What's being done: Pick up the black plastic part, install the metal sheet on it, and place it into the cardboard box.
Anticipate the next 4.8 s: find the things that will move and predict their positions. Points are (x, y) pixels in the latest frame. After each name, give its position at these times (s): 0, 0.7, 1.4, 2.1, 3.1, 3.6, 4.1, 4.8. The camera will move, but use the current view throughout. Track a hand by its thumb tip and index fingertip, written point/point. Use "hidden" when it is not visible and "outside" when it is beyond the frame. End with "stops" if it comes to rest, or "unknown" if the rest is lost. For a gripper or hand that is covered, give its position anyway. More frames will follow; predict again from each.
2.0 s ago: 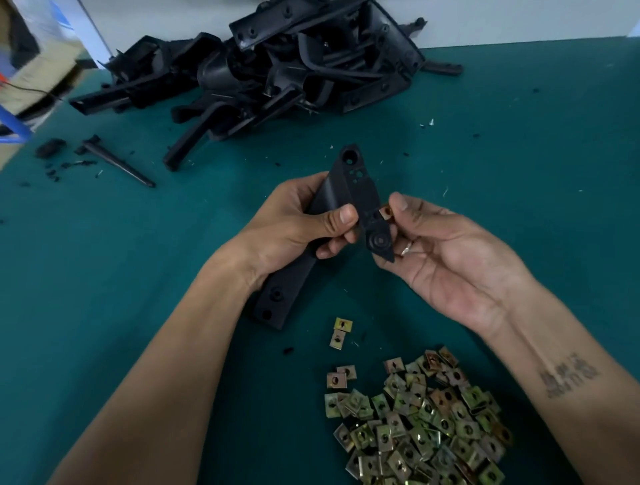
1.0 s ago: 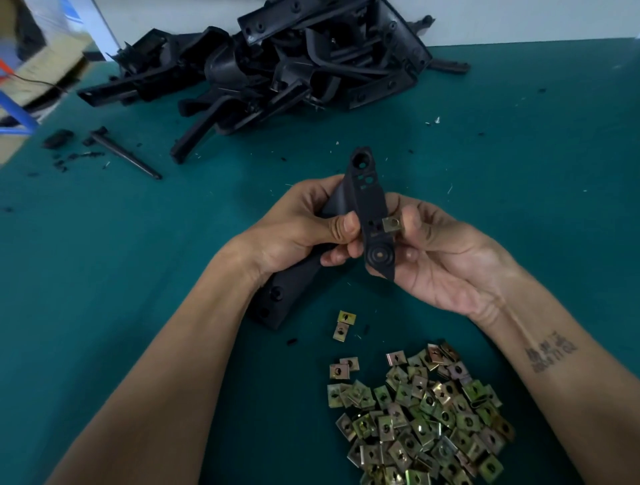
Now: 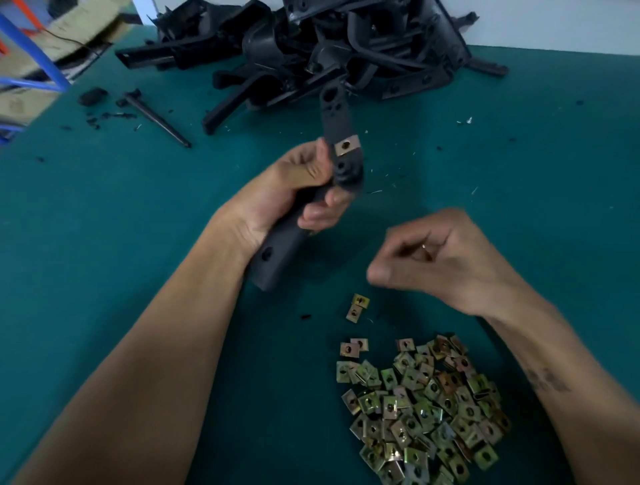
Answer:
black L-shaped plastic part: (310, 195) (330, 196) (355, 206) (357, 204) (336, 177) outside outside hidden
small metal sheet clip: (347, 146) (387, 185) (411, 222) (413, 225) (379, 130) outside hidden hidden
small metal sheet clip: (361, 301) (376, 267) (429, 182) (426, 180) (351, 104) outside hidden hidden
left hand: (351, 166)/(349, 171) (357, 135)/(374, 182) (388, 195)/(399, 193) (390, 201)/(401, 192) (347, 129)/(358, 139) outside outside outside
right hand: (369, 267)/(373, 274) (373, 274)/(379, 271) (434, 191)/(435, 166) (430, 187)/(435, 185) (405, 187)/(393, 183) outside outside outside

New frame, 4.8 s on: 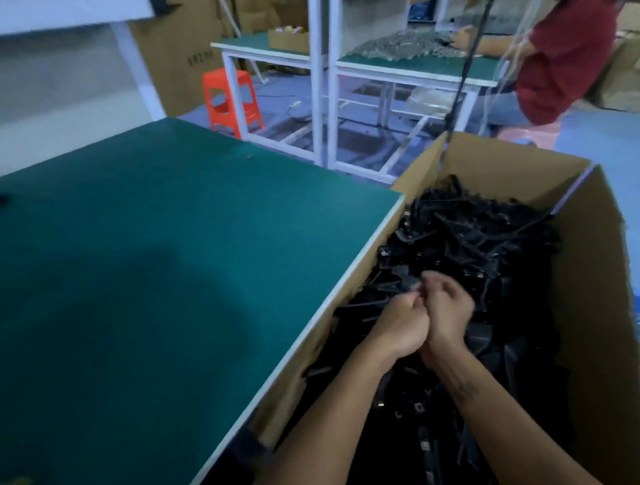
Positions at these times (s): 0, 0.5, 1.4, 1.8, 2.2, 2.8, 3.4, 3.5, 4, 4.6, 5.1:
left hand: (424, 295)/(434, 291) outside outside outside outside outside outside outside outside outside outside
right hand: (427, 284)/(417, 276) (28, 301)/(18, 314) outside outside outside outside outside outside outside outside outside

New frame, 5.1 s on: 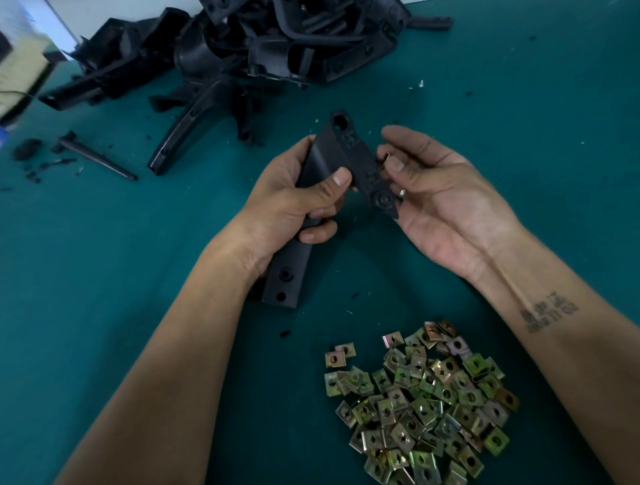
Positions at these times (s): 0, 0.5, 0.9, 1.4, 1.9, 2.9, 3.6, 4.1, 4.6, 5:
black L-shaped plastic part: (312, 195) (311, 193) (311, 192) (307, 192) (289, 183) (297, 188) (299, 189) (317, 201) (319, 201) (288, 190)
small metal sheet clip: (386, 158) (379, 163) (376, 169) (363, 172) (336, 137) (354, 148) (360, 155) (379, 182) (381, 185) (339, 144)
small metal sheet clip: (393, 339) (393, 339) (393, 339) (393, 339) (393, 339) (392, 342) (425, 183) (377, 142) (377, 144) (396, 159)
left hand: (348, 177)/(341, 164) (346, 177)/(337, 163) (346, 175)/(334, 162) (341, 174)/(335, 164) (310, 142)/(308, 147) (323, 152)/(316, 155) (332, 157)/(328, 157) (352, 179)/(353, 172) (355, 180)/(355, 168) (304, 145)/(314, 146)
right hand: (387, 167)/(382, 133) (386, 169)/(388, 157) (378, 173)/(402, 172) (393, 148)/(376, 174) (401, 130)/(337, 151) (383, 346)/(379, 344) (428, 192)/(421, 174) (381, 145)/(378, 134) (381, 150)/(382, 141) (399, 167)/(387, 134)

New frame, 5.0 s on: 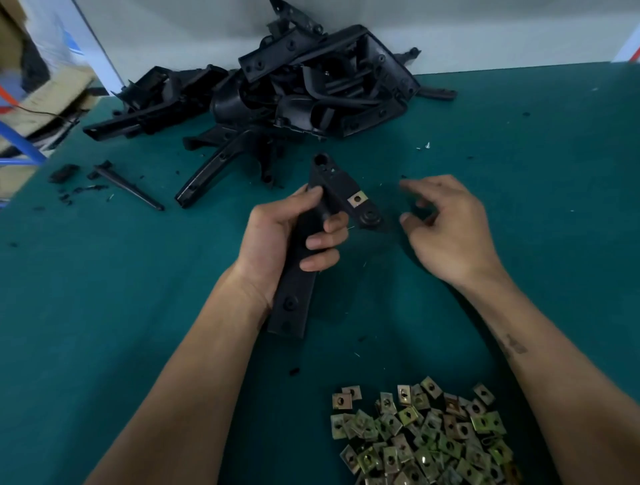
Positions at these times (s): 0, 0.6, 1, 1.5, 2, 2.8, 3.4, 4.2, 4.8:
black L-shaped plastic part: (308, 235) (325, 245) (338, 252) (344, 252) (351, 253) (349, 255) (340, 255) (342, 259) (333, 262)
small metal sheet clip: (357, 199) (385, 231) (399, 249) (403, 247) (407, 252) (407, 253) (399, 250) (402, 253) (392, 256)
small metal sheet clip: (405, 214) (425, 231) (398, 203) hidden hidden (403, 211) (386, 209) (386, 212) (392, 212)
left hand: (327, 198)/(335, 199) (353, 222)/(361, 218) (378, 239)/(377, 235) (382, 235)/(377, 235) (385, 239)/(381, 238) (386, 239)/(381, 240) (380, 237)/(380, 237) (383, 240)/(380, 240) (372, 245)/(372, 241)
right hand: (407, 219)/(397, 189) (427, 233)/(425, 229) (397, 212)/(399, 205) (399, 208)/(408, 214) (405, 207)/(415, 220) (401, 212)/(425, 220) (418, 198)/(403, 218) (391, 210)/(399, 219) (401, 212)/(404, 226)

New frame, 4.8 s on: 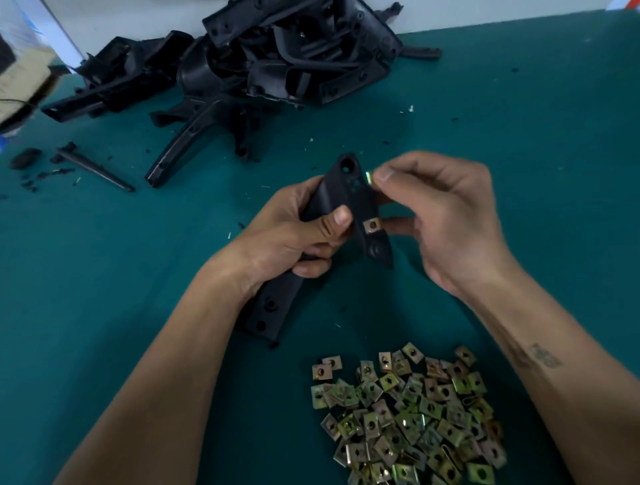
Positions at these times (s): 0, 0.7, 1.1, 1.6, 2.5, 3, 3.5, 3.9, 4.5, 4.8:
black L-shaped plastic part: (312, 235) (316, 235) (316, 234) (317, 232) (318, 234) (317, 233) (314, 231) (313, 221) outside outside
small metal sheet clip: (372, 225) (378, 229) (377, 225) (377, 226) (379, 228) (375, 224) (376, 223) (371, 205) outside hidden
small metal sheet clip: (370, 178) (374, 185) (372, 182) (373, 184) (365, 186) (361, 182) (356, 182) (349, 165) outside hidden
left hand: (351, 214)/(351, 211) (356, 217)/(355, 214) (356, 213)/(355, 209) (357, 214)/(355, 208) (359, 216)/(355, 214) (354, 213)/(351, 209) (350, 213)/(346, 213) (341, 192)/(340, 196) outside outside
right hand: (380, 177)/(381, 191) (378, 177)/(375, 194) (377, 177)/(367, 192) (378, 176)/(370, 192) (371, 178)/(364, 195) (374, 189)/(364, 198) (343, 224)/(368, 205) (347, 202)/(357, 179) outside unknown

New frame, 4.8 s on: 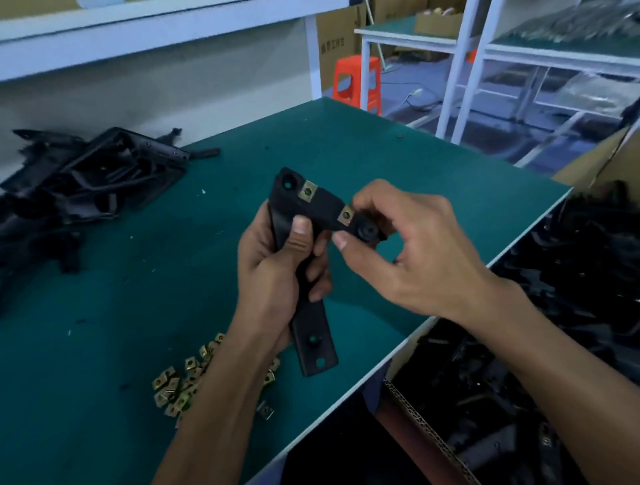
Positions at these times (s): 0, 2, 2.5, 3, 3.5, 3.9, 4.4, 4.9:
black L-shaped plastic part: (22, 255) (22, 255) (22, 255) (34, 265) (98, 242) (134, 271) (130, 289) (131, 284)
small metal sheet clip: (258, 325) (258, 325) (258, 325) (258, 325) (258, 325) (258, 325) (253, 320) (205, 236)
right hand: (342, 230)/(361, 223) (578, 280)/(556, 266) (214, 222)/(198, 218) (70, 257)/(70, 258) (129, 236)/(135, 232) (169, 254)/(185, 261) (246, 329)/(231, 324) (199, 235)/(198, 229)

